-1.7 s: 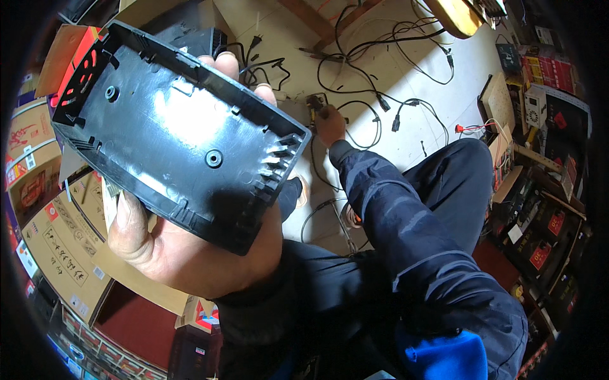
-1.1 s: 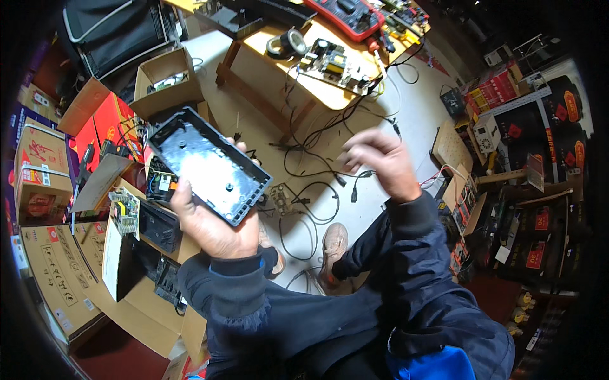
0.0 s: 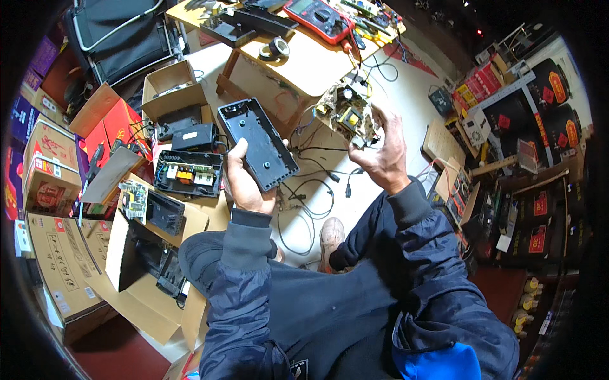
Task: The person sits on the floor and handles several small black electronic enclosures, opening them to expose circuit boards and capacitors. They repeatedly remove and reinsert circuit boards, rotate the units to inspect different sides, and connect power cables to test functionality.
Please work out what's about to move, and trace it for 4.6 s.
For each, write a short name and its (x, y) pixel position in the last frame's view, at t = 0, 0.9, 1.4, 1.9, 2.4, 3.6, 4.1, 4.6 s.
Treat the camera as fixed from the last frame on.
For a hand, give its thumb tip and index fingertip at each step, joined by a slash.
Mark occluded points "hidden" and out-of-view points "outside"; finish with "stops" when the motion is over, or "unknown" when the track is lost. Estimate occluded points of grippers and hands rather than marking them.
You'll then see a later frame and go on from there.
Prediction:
black plastic enclosure half: (257, 144) (305, 180) (302, 181) (299, 179) (299, 176) (298, 174) (298, 175) (288, 168)
circuit board with green underside: (347, 110) (356, 186) (351, 186) (351, 184) (351, 184) (349, 185) (350, 185) (366, 178)
left hand: (239, 142)/(261, 127) (294, 173)/(308, 169) (293, 172)/(306, 169) (292, 171)/(305, 166) (291, 170)/(303, 164) (288, 167)/(300, 161) (289, 167)/(301, 161) (277, 159)/(292, 150)
right hand: (353, 148)/(373, 106) (360, 212)/(386, 168) (355, 210)/(384, 165) (356, 210)/(384, 165) (353, 211)/(384, 165) (352, 212)/(379, 167) (352, 212)/(378, 167) (390, 179)/(361, 181)

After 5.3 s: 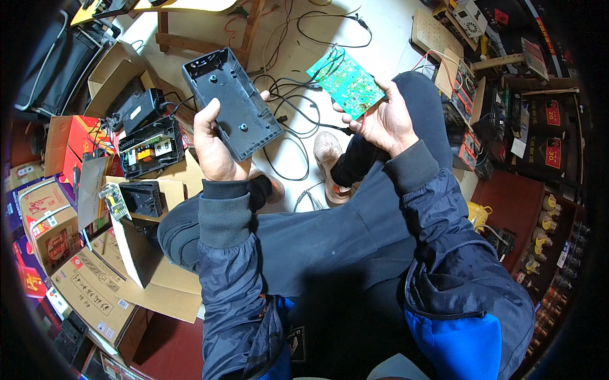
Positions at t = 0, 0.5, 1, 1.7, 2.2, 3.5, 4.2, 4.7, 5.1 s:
black plastic enclosure half: (232, 104) (233, 104) (258, 97) (233, 96) (211, 98) (209, 104) (241, 103) (246, 104) (247, 106)
circuit board with green underside: (345, 82) (345, 82) (333, 94) (330, 97) (325, 98) (321, 90) (315, 97) stops
left hand: (211, 102)/(233, 82) (213, 102)/(237, 81) (233, 94)/(261, 75) (207, 100)/(239, 72) (185, 105)/(209, 72) (183, 108)/(206, 79) (219, 97)/(246, 81) (230, 99)/(247, 85) (228, 102)/(249, 89)
right hand: (377, 78)/(339, 82) (377, 79)/(339, 82) (368, 82)/(329, 91) (362, 85)/(323, 97) (356, 96)/(326, 97) (335, 119)/(356, 64) (335, 125)/(348, 66) stops

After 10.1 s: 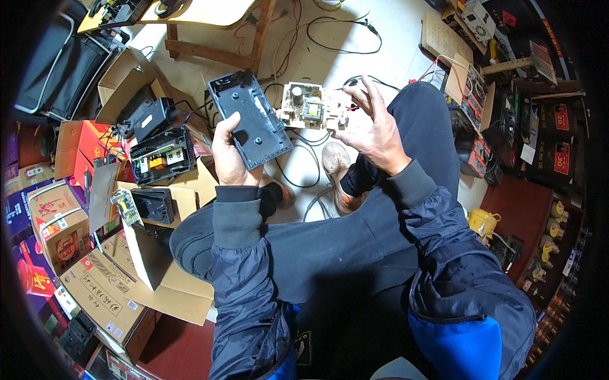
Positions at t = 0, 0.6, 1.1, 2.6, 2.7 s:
right hand: (337, 136)/(364, 76) (341, 132)/(358, 81) (340, 134)/(358, 81) (343, 136)/(349, 88) (342, 135)/(349, 87)

